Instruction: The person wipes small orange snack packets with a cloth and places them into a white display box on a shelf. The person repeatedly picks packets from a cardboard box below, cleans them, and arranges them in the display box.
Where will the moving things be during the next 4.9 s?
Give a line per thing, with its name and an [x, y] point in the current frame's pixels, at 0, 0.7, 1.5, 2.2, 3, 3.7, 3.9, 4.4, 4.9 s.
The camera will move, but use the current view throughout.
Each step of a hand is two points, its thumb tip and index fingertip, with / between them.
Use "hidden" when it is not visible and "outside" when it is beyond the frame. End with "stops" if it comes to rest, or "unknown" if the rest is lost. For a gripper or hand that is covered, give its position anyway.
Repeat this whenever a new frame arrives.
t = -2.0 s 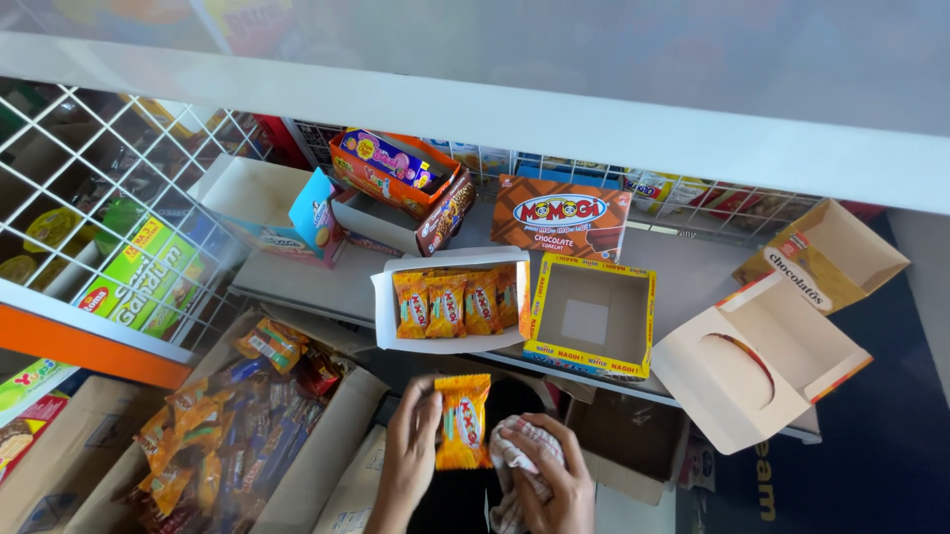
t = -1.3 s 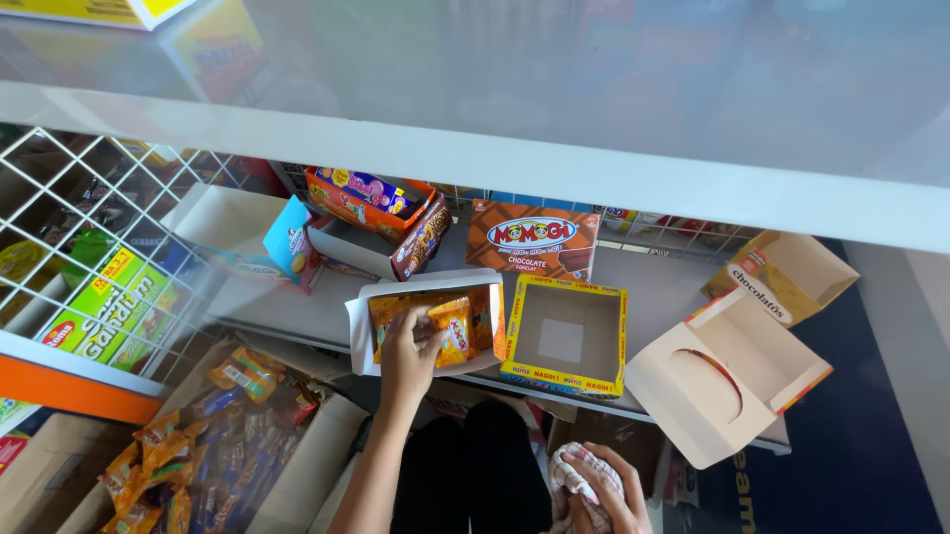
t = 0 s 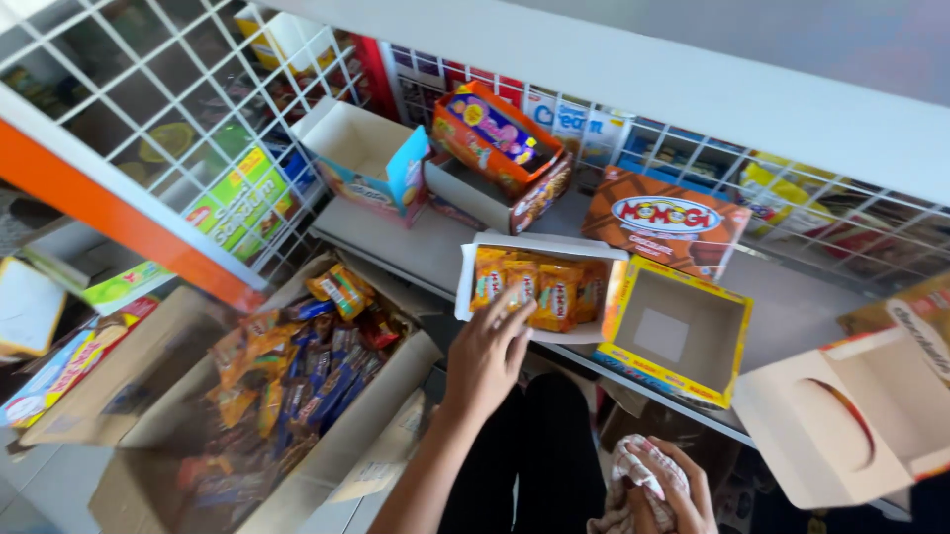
white and red checked cloth: [644, 478] [603, 483] [510, 413] [539, 420] [596, 435] [559, 448] [562, 454] [613, 440] [570, 417]
orange Momogi snack packet: [341, 289] [341, 288] [515, 357] [494, 374] [535, 433] [519, 411] [521, 437] [528, 426] [504, 442]
left hand: [521, 332]/[520, 303] [343, 295]/[320, 264] [453, 399]/[473, 345] [453, 404]/[468, 349] [482, 443]/[518, 369] [478, 427]/[520, 371] [475, 453]/[503, 367] [488, 420]/[514, 382] [493, 437]/[497, 403]
right hand: [627, 478]/[639, 450] [589, 487]/[595, 458] [491, 437]/[495, 397] [492, 439]/[516, 407] [563, 455]/[573, 419] [518, 473]/[540, 426] [522, 491]/[551, 426] [600, 438]/[616, 409] [547, 436]/[549, 401]

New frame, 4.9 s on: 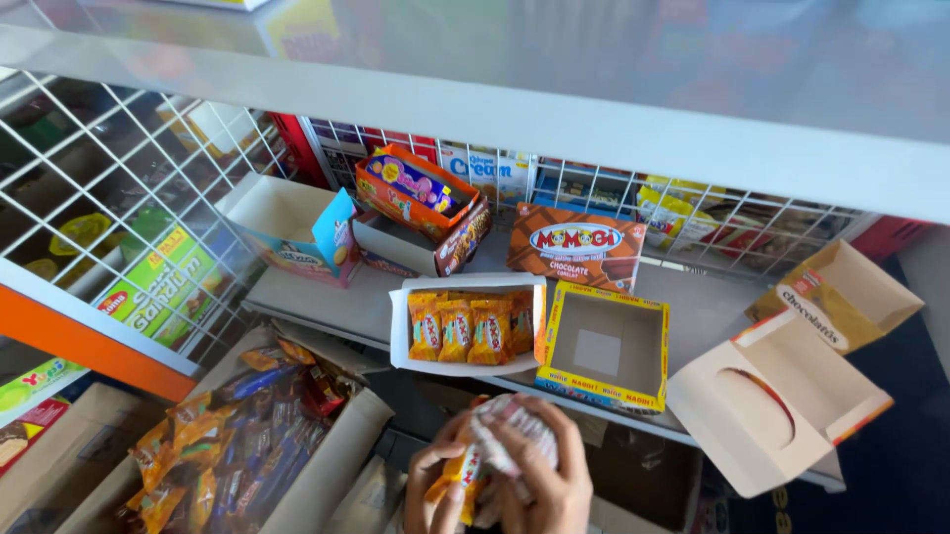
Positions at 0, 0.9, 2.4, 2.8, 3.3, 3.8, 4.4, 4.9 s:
white and red checked cloth: [515, 438] hidden [499, 504] [547, 466] [517, 474] [669, 473] [579, 491] [605, 408]
orange Momogi snack packet: [459, 478] [544, 442] [483, 438] [513, 438] [493, 411] [457, 436] [512, 481] [522, 420]
left hand: [449, 475]/[451, 440] [529, 449]/[544, 402] [430, 481]/[473, 417] [504, 493]/[504, 405] [462, 447]/[478, 387] [405, 459]/[439, 392] [493, 487]/[506, 435] [510, 424]/[506, 398]

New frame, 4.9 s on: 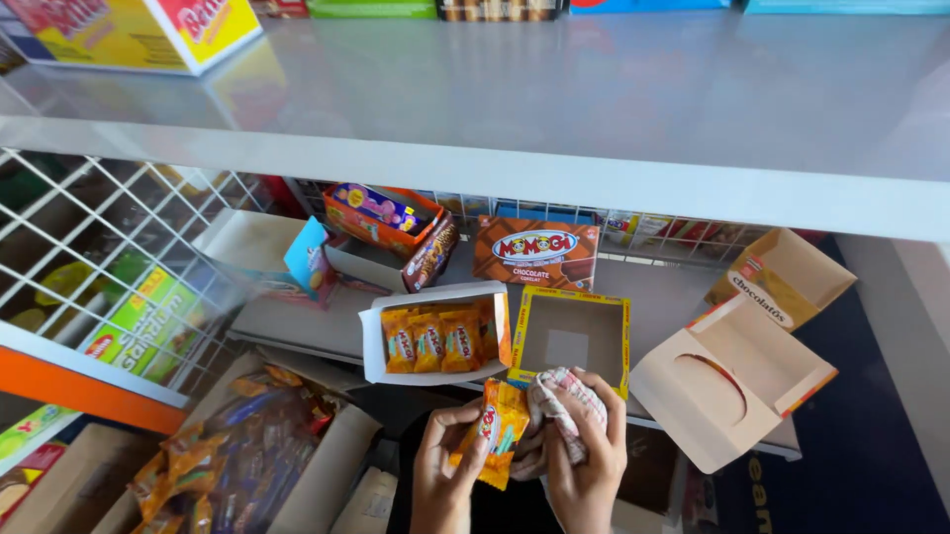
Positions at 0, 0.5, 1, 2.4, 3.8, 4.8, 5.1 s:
white and red checked cloth: [564, 414] [572, 419] [517, 420] [496, 449] [520, 410] [522, 420] [507, 445]
orange Momogi snack packet: [494, 432] [526, 415] [486, 397] [426, 426] [492, 329] stops
left hand: [483, 437]/[478, 413] [504, 414]/[511, 393] [476, 425]/[480, 393] [392, 407]/[428, 393] [495, 331]/[479, 321] [454, 355]/[461, 334] [455, 381]/[457, 359]
right hand: [549, 434]/[548, 394] [550, 436]/[552, 400] [499, 435]/[500, 404] [498, 464]/[480, 425] [514, 408]/[514, 339] [518, 416]/[512, 352] [504, 441]/[493, 383]

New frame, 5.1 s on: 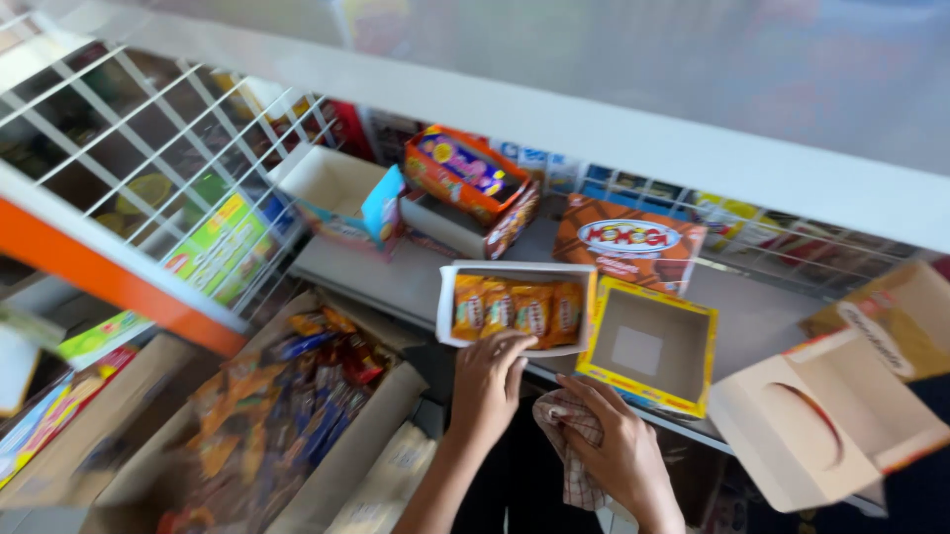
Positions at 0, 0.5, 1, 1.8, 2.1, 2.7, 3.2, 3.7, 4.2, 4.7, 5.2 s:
white and red checked cloth: [568, 436] [475, 484] [511, 474] [492, 440] [615, 443] [577, 448] [552, 476] [535, 492] [551, 503] [526, 516] [558, 496]
orange Momogi snack packet: hidden [243, 383] [243, 363] [465, 387] [549, 441] [528, 416] [522, 414] [491, 431] [525, 446] [493, 445] [521, 458]
left hand: [521, 359]/[527, 338] [283, 403]/[277, 386] [262, 365]/[232, 352] [444, 406]/[463, 374] [527, 400]/[543, 388] [487, 422]/[525, 389] [491, 448]/[515, 394] [469, 454]/[486, 404] [507, 476]/[525, 428] [478, 464]/[472, 417] [488, 438]/[497, 403]
right hand: [565, 431]/[562, 370] [487, 456]/[466, 453] [523, 486]/[503, 456] [485, 458]/[475, 418] [585, 446]/[594, 409] [563, 468]/[564, 427] [534, 492]/[535, 456] [514, 510]/[518, 479] [538, 508]/[558, 474] [510, 530]/[509, 506] [536, 511]/[551, 487]

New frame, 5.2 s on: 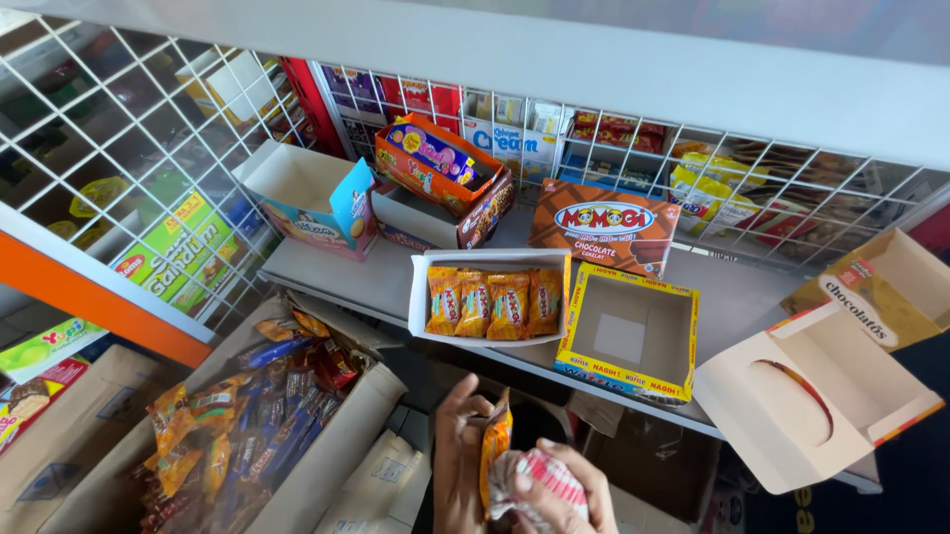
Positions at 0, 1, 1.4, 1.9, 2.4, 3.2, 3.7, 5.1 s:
white and red checked cloth: [536, 487] [558, 452] [530, 460] [548, 447] [573, 490] outside [573, 463] [530, 433]
orange Momogi snack packet: [496, 448] [505, 445] [489, 438] [501, 441] [514, 483] [477, 419] [526, 443] [481, 410]
left hand: [461, 429]/[471, 395] [488, 452]/[497, 410] [461, 443]/[480, 412] [477, 441]/[494, 414] [494, 468]/[517, 434] [430, 420]/[490, 412] [477, 420]/[529, 388] [454, 376]/[467, 370]
right hand: [514, 505]/[529, 477] [522, 458]/[527, 441] [484, 482]/[513, 436] [528, 445]/[535, 410] [550, 483]/[555, 450] outside/[503, 512] [544, 471]/[559, 433] [511, 442]/[531, 398]

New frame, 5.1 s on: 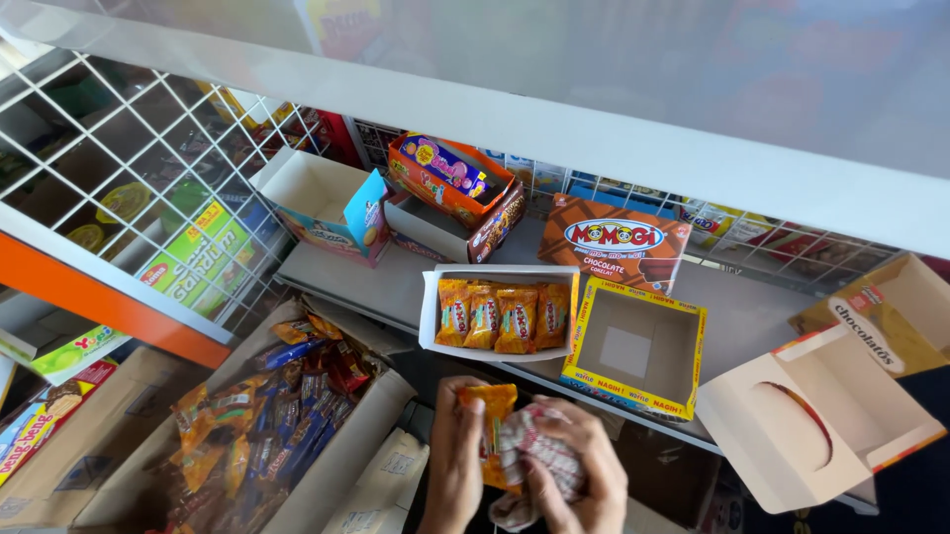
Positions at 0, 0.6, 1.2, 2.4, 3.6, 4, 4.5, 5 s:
white and red checked cloth: [537, 457] [542, 479] outside [551, 483] [599, 476] [614, 492] [592, 488] [577, 490]
orange Momogi snack packet: [491, 430] [492, 448] outside [519, 419] [480, 314] [469, 307] [469, 307] [458, 313]
left hand: [466, 397]/[478, 390] [477, 432]/[480, 404] [507, 525]/[502, 480] [485, 429]/[511, 399] [490, 332]/[469, 312] [491, 315]/[453, 297] [493, 332]/[476, 304] [482, 384]/[479, 362]
right hand: [519, 465]/[539, 424] [528, 486]/[540, 446] outside [529, 492]/[542, 458] [584, 470]/[602, 435] [602, 480]/[626, 448] [578, 480]/[599, 444] [563, 484]/[577, 445]

